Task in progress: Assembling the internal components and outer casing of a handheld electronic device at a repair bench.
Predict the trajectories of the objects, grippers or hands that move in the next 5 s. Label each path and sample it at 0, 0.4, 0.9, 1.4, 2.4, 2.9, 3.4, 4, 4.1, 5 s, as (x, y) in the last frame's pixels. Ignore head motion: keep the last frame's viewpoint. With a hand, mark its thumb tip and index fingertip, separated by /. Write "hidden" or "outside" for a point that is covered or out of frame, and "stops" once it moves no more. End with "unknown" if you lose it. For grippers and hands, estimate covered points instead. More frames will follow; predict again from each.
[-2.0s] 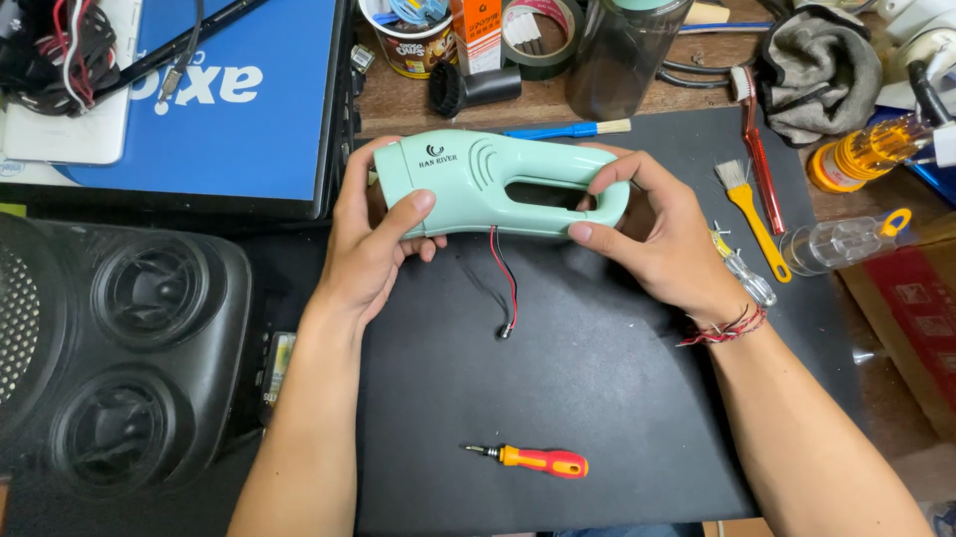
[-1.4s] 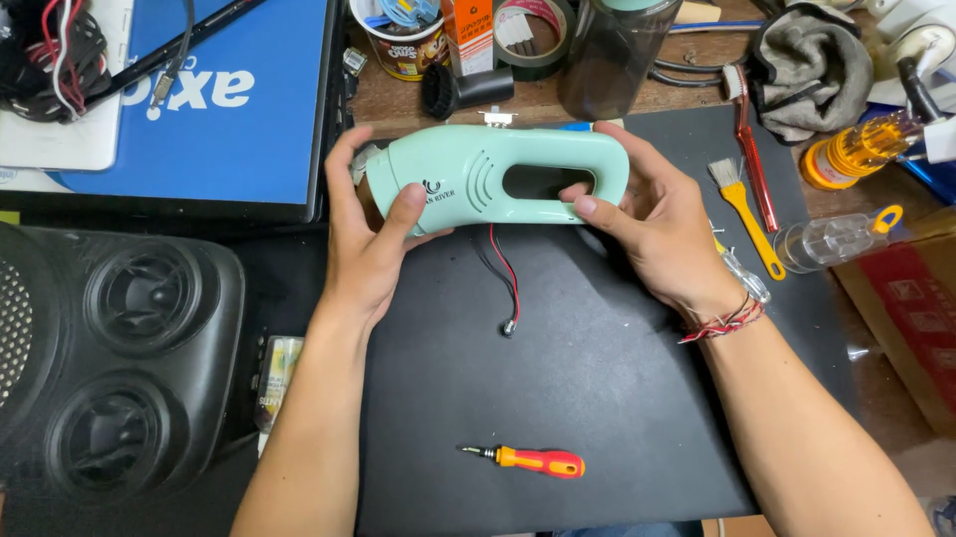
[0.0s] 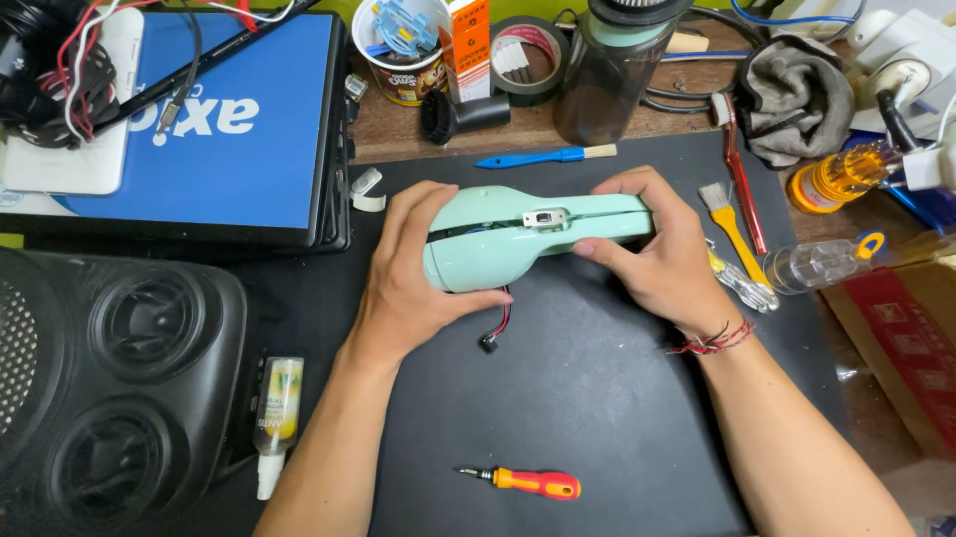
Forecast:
mint green casing half with logo: (512, 251) (523, 287) (513, 294) (512, 295) (513, 275) (509, 251) (507, 254) stops
mint green casing half with motor: (511, 204) (518, 239) (512, 245) (514, 240) (513, 222) (509, 199) (504, 210) (499, 215) stops
small white slide switch module: (545, 218) (576, 262) (571, 272) (580, 259) (567, 238) (536, 197) (526, 230) (521, 237) (523, 238) (532, 233)
left hand: (505, 293)/(448, 188) (519, 282)/(475, 221) (511, 277)/(459, 219) (515, 303)/(434, 237) (522, 311)/(428, 219) (492, 286)/(421, 185) (490, 277)/(445, 190) stops
right hand: (572, 241)/(598, 197) (558, 260)/(605, 210) (558, 257)/(623, 218) (557, 259)/(611, 212) (561, 255)/(616, 225) (592, 214)/(577, 213) (573, 233)/(574, 196) (559, 244)/(563, 203) (549, 249)/(558, 205) (554, 237)/(556, 230)

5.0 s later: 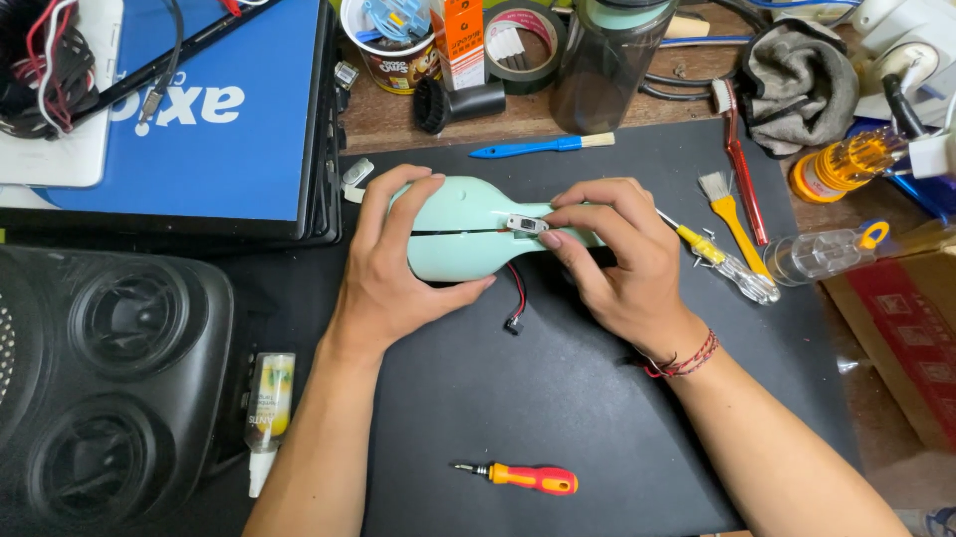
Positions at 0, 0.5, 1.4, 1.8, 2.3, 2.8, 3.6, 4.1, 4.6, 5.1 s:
mint green casing half with logo: (496, 249) (495, 250) (494, 252) (496, 253) (483, 224) (495, 211) (494, 189) (499, 184) (512, 148) (538, 126)
mint green casing half with motor: (493, 207) (491, 209) (492, 209) (491, 212) (480, 172) (492, 260) (486, 230) (490, 234) (493, 219) (492, 229)
small white slide switch module: (526, 224) (518, 222) (524, 218) (524, 229) (498, 176) hidden hidden hidden hidden hidden
left hand: (488, 274)/(441, 184) (488, 272)/(441, 186) (490, 273)/(443, 185) (490, 273)/(440, 189) (470, 257)/(394, 169) (427, 214)/(390, 184) (431, 220)/(392, 176) (441, 243)/(388, 169) (445, 259)/(402, 178) (442, 273)/(405, 186)
right hand: (549, 227)/(550, 220) (541, 227)/(546, 208) (532, 226)/(533, 210) (549, 235)/(551, 221) (573, 211)/(575, 174) (580, 201)/(567, 173) (573, 207)/(574, 199) (588, 198)/(593, 194) (634, 187)/(628, 192) (663, 164)/(642, 171)

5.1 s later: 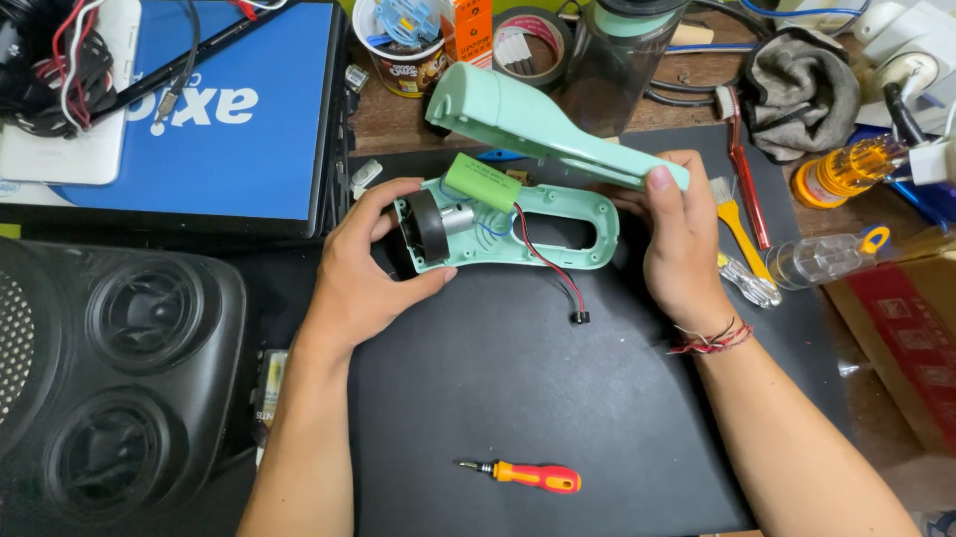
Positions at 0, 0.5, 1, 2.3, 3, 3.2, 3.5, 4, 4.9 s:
mint green casing half with logo: (545, 130) (558, 161) (553, 166) (611, 121) (558, 182) (550, 144) (481, 140) (430, 99) (403, 93)
mint green casing half with motor: (500, 230) (499, 230) (500, 227) (499, 230) (498, 270) stops
left hand: (450, 272)/(415, 186) (450, 267)/(419, 182) (449, 253)/(412, 168) (459, 267)/(415, 180) (441, 257)/(417, 187) (369, 210)/(387, 162) (377, 126)/(361, 77) (343, 128)/(311, 90) (334, 125)/(288, 86)
right hand: (668, 168)/(647, 174) (702, 145)/(636, 191) (705, 156)/(645, 190) (767, 150)/(703, 179) (718, 147)/(673, 184) (733, 108)/(678, 148) (637, 55)/(605, 115) (484, 164)/(518, 158) (504, 195)/(508, 157)

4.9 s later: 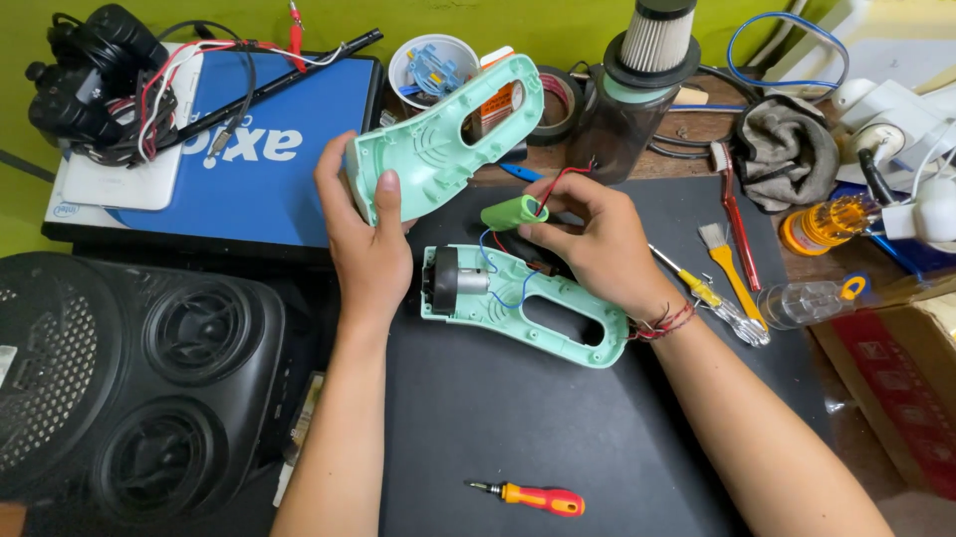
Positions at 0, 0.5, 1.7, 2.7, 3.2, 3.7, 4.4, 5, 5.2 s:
mint green casing half with logo: (442, 143) (483, 183) (495, 187) (489, 180) (497, 190) (501, 191) stops
green battery pack with red lead: (512, 213) (471, 209) stops
left hand: (383, 169)/(343, 134) (421, 178)/(405, 139) (420, 187)/(406, 167) (460, 216)/(426, 169) (464, 225)/(439, 167) (468, 229)/(442, 166) (463, 226)/(444, 173) stops
right hand: (523, 232)/(528, 199) (488, 201)/(477, 167) (485, 194)/(492, 177) (490, 198)/(494, 183) (502, 197)/(497, 181) (501, 195)/(525, 181) (494, 200)/(526, 154) (489, 204)/(514, 153) (489, 206)/(511, 154)

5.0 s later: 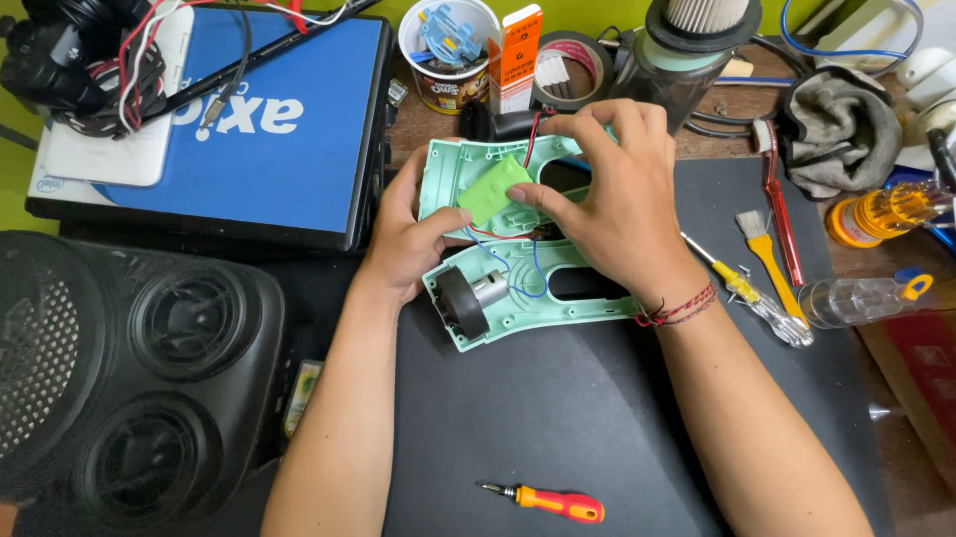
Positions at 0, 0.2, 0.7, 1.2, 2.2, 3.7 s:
mint green casing half with logo: (523, 179) (523, 180) (531, 189) (527, 173) (557, 229) (503, 166)
left hand: (470, 214)/(458, 149) (477, 212)/(460, 152) (487, 216)/(471, 155) (485, 202)/(464, 157) (492, 233)/(499, 189) (491, 207)/(464, 169)
right hand: (510, 188)/(539, 130) (509, 191)/(536, 131) (528, 198)/(559, 142) (528, 194)/(572, 151) (574, 238)/(600, 226) (508, 185)/(510, 120)

